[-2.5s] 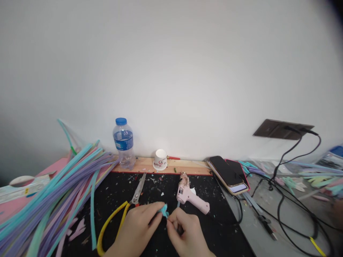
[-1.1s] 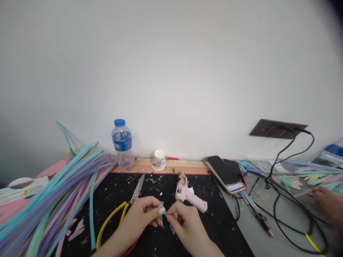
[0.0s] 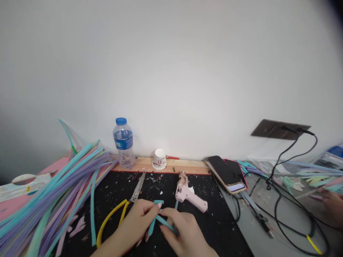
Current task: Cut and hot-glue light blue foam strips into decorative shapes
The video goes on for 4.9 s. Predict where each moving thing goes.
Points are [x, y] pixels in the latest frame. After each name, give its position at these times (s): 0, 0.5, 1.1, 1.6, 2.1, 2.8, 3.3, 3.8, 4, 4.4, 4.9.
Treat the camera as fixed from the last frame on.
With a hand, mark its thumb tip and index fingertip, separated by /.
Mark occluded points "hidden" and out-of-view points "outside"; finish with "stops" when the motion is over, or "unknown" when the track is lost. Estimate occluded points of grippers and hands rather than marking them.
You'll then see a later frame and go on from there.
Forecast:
light blue fuzzy strip with folded end: [165, 223] [199, 220] [178, 232] [181, 233] [194, 193] [186, 183] [174, 190] [173, 190] [180, 184] [191, 189] [181, 185]
left hand: [164, 202]/[154, 224] [160, 195]/[155, 214] [164, 200]/[161, 219] [167, 208]/[161, 219] [167, 210]/[167, 222] [167, 218]/[165, 227] [163, 224]/[165, 230] [164, 221]/[167, 223] [166, 206]/[167, 223] [169, 210]/[165, 227] [169, 216]/[169, 235]
right hand: [163, 228]/[158, 218] [164, 222]/[164, 205] [167, 218]/[160, 219] [169, 215]/[165, 222] [172, 207]/[169, 211] [169, 210]/[173, 217] [164, 214]/[169, 221] [169, 207]/[169, 223] [170, 207]/[169, 222] [168, 212]/[168, 222] [170, 206]/[172, 225]

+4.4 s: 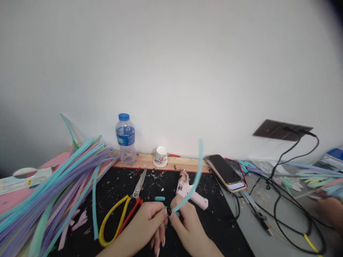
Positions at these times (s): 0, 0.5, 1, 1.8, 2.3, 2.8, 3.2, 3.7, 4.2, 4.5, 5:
light blue fuzzy strip with folded end: [193, 187] [183, 182] [183, 186] [180, 185] [183, 184] [186, 183] [184, 183] [201, 188] [177, 230] [187, 229] [187, 230]
left hand: [172, 207]/[167, 223] [172, 213]/[172, 231] [163, 218]/[168, 230] [173, 216]/[173, 235] [173, 213]/[171, 232] [174, 212]/[174, 227] [175, 224]/[174, 234] [170, 206]/[171, 220] [170, 199]/[169, 217] [170, 200]/[170, 217] [170, 201]/[170, 209]
right hand: [171, 209]/[171, 218] [172, 203]/[174, 222] [172, 202]/[174, 226] [173, 207]/[176, 218] [170, 207]/[174, 221] [171, 203]/[174, 216] [170, 210]/[177, 222] [176, 202]/[179, 214] [173, 214]/[166, 217] [174, 211]/[169, 215] [174, 211]/[170, 217]

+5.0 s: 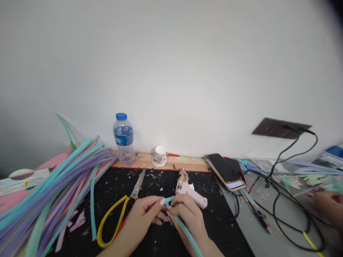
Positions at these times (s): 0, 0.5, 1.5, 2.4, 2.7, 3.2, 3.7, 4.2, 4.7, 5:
light blue fuzzy strip with folded end: [185, 230] [213, 207] [196, 187] [212, 215] [184, 229] [209, 200] [193, 188] [197, 227] [196, 228] [201, 202]
left hand: [168, 200]/[168, 209] [167, 207]/[169, 221] [169, 216]/[169, 226] [166, 201]/[170, 213] [166, 196]/[166, 213] [168, 207]/[168, 222] [169, 209]/[171, 228] [166, 198]/[166, 213] [167, 200]/[167, 208] [168, 210]/[169, 220]
right hand: [173, 210]/[168, 217] [171, 207]/[172, 214] [170, 206]/[175, 209] [176, 201]/[174, 208] [170, 215]/[162, 215] [174, 203]/[174, 211] [172, 199]/[174, 210] [173, 210]/[168, 210] [175, 208]/[168, 212] [172, 206]/[170, 211]

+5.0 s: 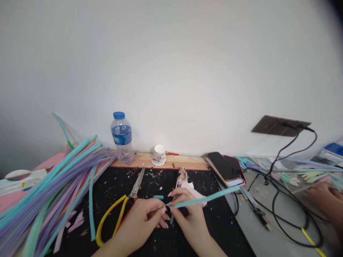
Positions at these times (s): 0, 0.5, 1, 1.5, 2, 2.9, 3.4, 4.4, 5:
light blue fuzzy strip with folded end: [200, 201] [187, 180] [180, 185] [195, 203] [201, 210] [199, 198] [201, 213] [189, 221] [192, 223]
left hand: [167, 209]/[169, 219] [170, 216]/[174, 228] [169, 219]/[171, 234] [164, 196]/[163, 208] [163, 196]/[169, 198] [169, 209]/[171, 209] [163, 203]/[165, 212] [164, 198]/[165, 191] [157, 187]/[161, 187]
right hand: [171, 205]/[169, 210] [172, 206]/[176, 207] [169, 206]/[173, 205] [170, 200]/[173, 210] [173, 199]/[173, 210] [175, 194]/[179, 207] [172, 203]/[174, 215] [172, 205]/[165, 204] [175, 203]/[167, 201]

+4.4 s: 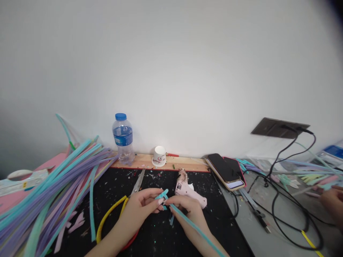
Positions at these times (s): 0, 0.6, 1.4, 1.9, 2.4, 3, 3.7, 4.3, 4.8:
light blue fuzzy strip with folded end: [190, 223] [192, 224] [185, 231] [181, 226] [190, 200] [184, 192] [176, 192] [177, 191] [178, 190]
left hand: [164, 199]/[166, 192] [157, 188]/[162, 189] [164, 196]/[159, 216] [166, 197]/[165, 206] [166, 207]/[166, 220] [170, 216]/[173, 222] [167, 219]/[165, 229] [168, 225]/[165, 226] [170, 225]/[168, 226]
right hand: [172, 206]/[165, 205] [175, 205]/[167, 202] [170, 217]/[161, 216] [173, 214]/[164, 212] [173, 207]/[168, 211] [172, 201]/[179, 209] [168, 208]/[170, 217] [165, 215]/[171, 227] [164, 214]/[169, 229]

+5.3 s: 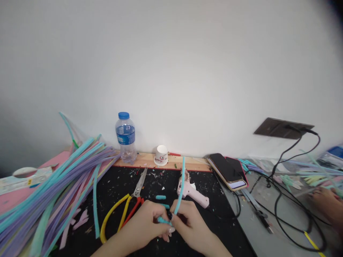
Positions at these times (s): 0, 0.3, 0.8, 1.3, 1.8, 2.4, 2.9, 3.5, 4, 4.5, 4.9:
light blue fuzzy strip with folded end: [181, 194] [179, 195] [174, 199] [190, 198] [186, 193] [180, 192] [185, 225] [186, 204] [191, 191] [188, 222] [170, 226]
left hand: [171, 229]/[170, 233] [169, 229]/[170, 240] [174, 233]/[177, 243] [170, 202]/[169, 216] [173, 210]/[174, 221] [174, 212]/[177, 226] [168, 195]/[169, 217] [173, 206]/[171, 222] [168, 198]/[172, 211] [166, 193]/[170, 215] [169, 194]/[167, 210]
right hand: [171, 215]/[175, 227] [169, 216]/[173, 230] [170, 221]/[181, 229] [175, 205]/[174, 220] [174, 205]/[181, 219] [173, 204]/[175, 211] [176, 210]/[167, 215] [176, 214]/[176, 216] [179, 202]/[178, 208] [178, 210]/[171, 209] [173, 215]/[164, 223]

